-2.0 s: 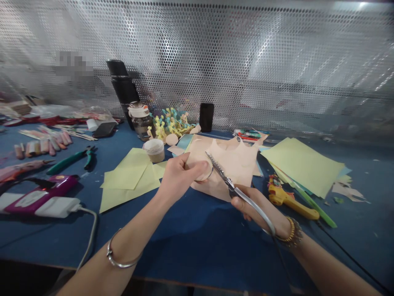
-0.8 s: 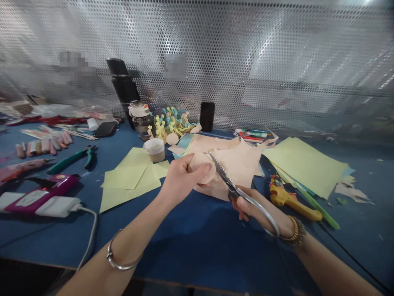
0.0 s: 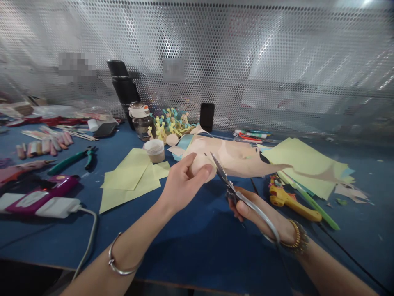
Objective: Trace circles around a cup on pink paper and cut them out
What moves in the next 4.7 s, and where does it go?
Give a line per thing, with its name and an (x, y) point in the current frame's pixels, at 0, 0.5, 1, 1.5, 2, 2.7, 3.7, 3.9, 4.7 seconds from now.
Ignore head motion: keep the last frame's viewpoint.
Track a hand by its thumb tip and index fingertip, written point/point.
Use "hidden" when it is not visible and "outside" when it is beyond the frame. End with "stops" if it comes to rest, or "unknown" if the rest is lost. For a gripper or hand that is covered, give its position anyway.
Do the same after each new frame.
pink paper sheet with cutouts: (237, 162) (237, 166) (237, 171) (237, 171) (234, 169) (240, 169) (238, 171) (238, 172) (243, 173)
left hand: (209, 166)/(206, 164) (209, 167)/(205, 166) (211, 169)/(208, 168) (211, 170)/(208, 168) (210, 171)/(206, 173) (212, 163)/(208, 164) (212, 164)/(207, 170) (212, 164)/(207, 170) (208, 161)/(205, 165)
right hand: (237, 204)/(235, 210) (235, 204)/(235, 209) (234, 202)/(235, 209) (235, 203)/(234, 208) (232, 203)/(227, 198) (229, 201)/(229, 205) (231, 200)/(233, 207) stops

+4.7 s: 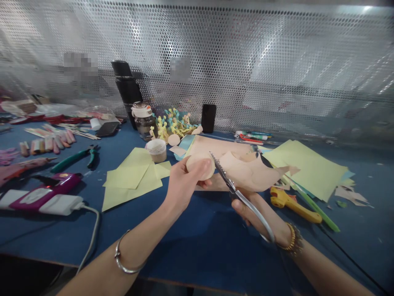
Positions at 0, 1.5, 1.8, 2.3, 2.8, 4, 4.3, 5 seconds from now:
metal scissors: (234, 189) hidden (235, 189) (235, 190) (235, 190) (235, 205) (236, 203) (233, 200)
pink paper sheet with cutouts: (245, 173) (243, 173) (241, 170) (239, 166) (235, 164) (250, 179) stops
pink paper circle: (201, 167) (200, 168) (199, 168) (198, 168) (196, 170) (219, 164) (221, 167) (248, 174)
left hand: (211, 161)/(208, 165) (211, 166)/(206, 172) (210, 167)/(204, 172) (208, 168)/(204, 170) (206, 170)/(200, 175) (233, 164)/(224, 167) (231, 164)/(224, 164) (247, 173)/(243, 172)

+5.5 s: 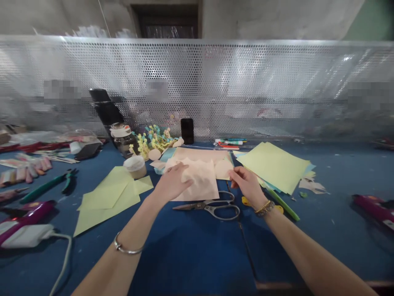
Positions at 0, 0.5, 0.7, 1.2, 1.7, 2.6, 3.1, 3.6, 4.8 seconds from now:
metal scissors: (208, 206) (208, 206) (208, 206) (208, 206) (208, 206) (208, 206) (207, 205) (224, 175) (224, 176)
pink paper sheet with cutouts: (196, 179) (185, 174) (179, 173) (180, 166) (179, 136) (199, 163) stops
pink paper circle: (224, 171) (218, 176) (218, 175) (220, 173) (208, 190) (209, 190) (190, 176) (187, 174) (206, 199)
left hand: (195, 182)/(192, 168) (202, 192)/(201, 179) (199, 191)/(196, 176) (189, 174)/(190, 177) (173, 139)/(175, 135) (208, 182)/(210, 179) (185, 169)/(184, 167) (182, 170)/(181, 165) (201, 193)/(204, 185)
right hand: (228, 170)/(231, 178) (223, 179)/(225, 184) (224, 178)/(226, 183) (226, 176)/(228, 181) (216, 189)/(218, 194) (216, 188)/(218, 193) (221, 208)/(211, 201) (232, 180)/(228, 176) (214, 194)/(214, 192)

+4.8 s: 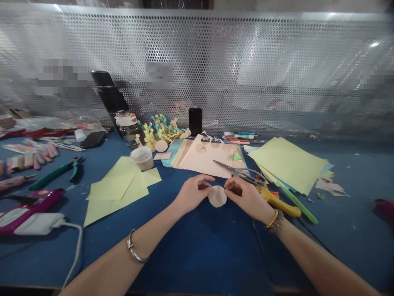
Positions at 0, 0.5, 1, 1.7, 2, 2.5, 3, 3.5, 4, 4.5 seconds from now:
small yellow paper square: (151, 177) (151, 177) (151, 177) (151, 177) (153, 177) (198, 176) (203, 182) (205, 184) (208, 187) (208, 187)
left hand: (212, 189)/(214, 181) (211, 191)/(215, 185) (193, 174)/(193, 184) (150, 176)/(146, 177) (151, 176)/(147, 174) (196, 175)/(194, 164) (197, 180)/(198, 174) (201, 183)/(201, 177) (204, 186)/(203, 180) (204, 187)/(204, 180)
right hand: (226, 191)/(226, 189) (226, 193)/(225, 191) (227, 192)/(225, 191) (227, 193)/(225, 191) (226, 194)/(224, 193) (221, 204)/(218, 198) (223, 194)/(220, 190) (220, 198)/(217, 194) (214, 206)/(213, 204) (214, 202)/(213, 201)

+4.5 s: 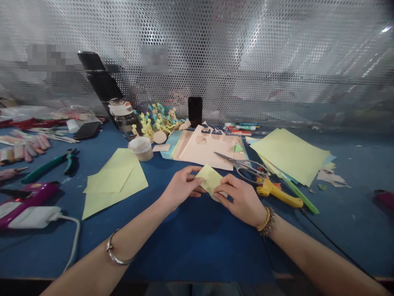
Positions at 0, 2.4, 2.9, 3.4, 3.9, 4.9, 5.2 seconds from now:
left hand: (205, 179)/(205, 172) (200, 179)/(199, 170) (199, 179)/(199, 170) (203, 179)/(204, 170) (201, 179)/(202, 172) (202, 197)/(204, 198) (202, 198)/(205, 199)

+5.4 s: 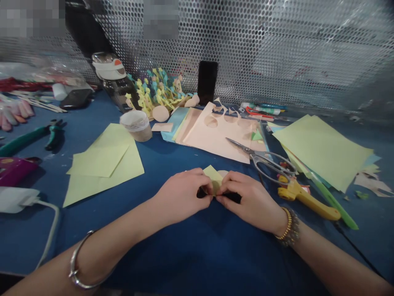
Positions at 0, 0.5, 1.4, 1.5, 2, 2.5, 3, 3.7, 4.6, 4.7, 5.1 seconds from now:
left hand: (208, 197)/(210, 197) (209, 197)/(208, 199) (208, 199)/(211, 199) (208, 199)/(210, 201) (209, 198)/(209, 199) (209, 197)/(209, 200) (204, 198)/(212, 201) (211, 197)/(208, 200) (209, 199)/(209, 199) (210, 199)/(210, 199) (201, 203)/(212, 202)

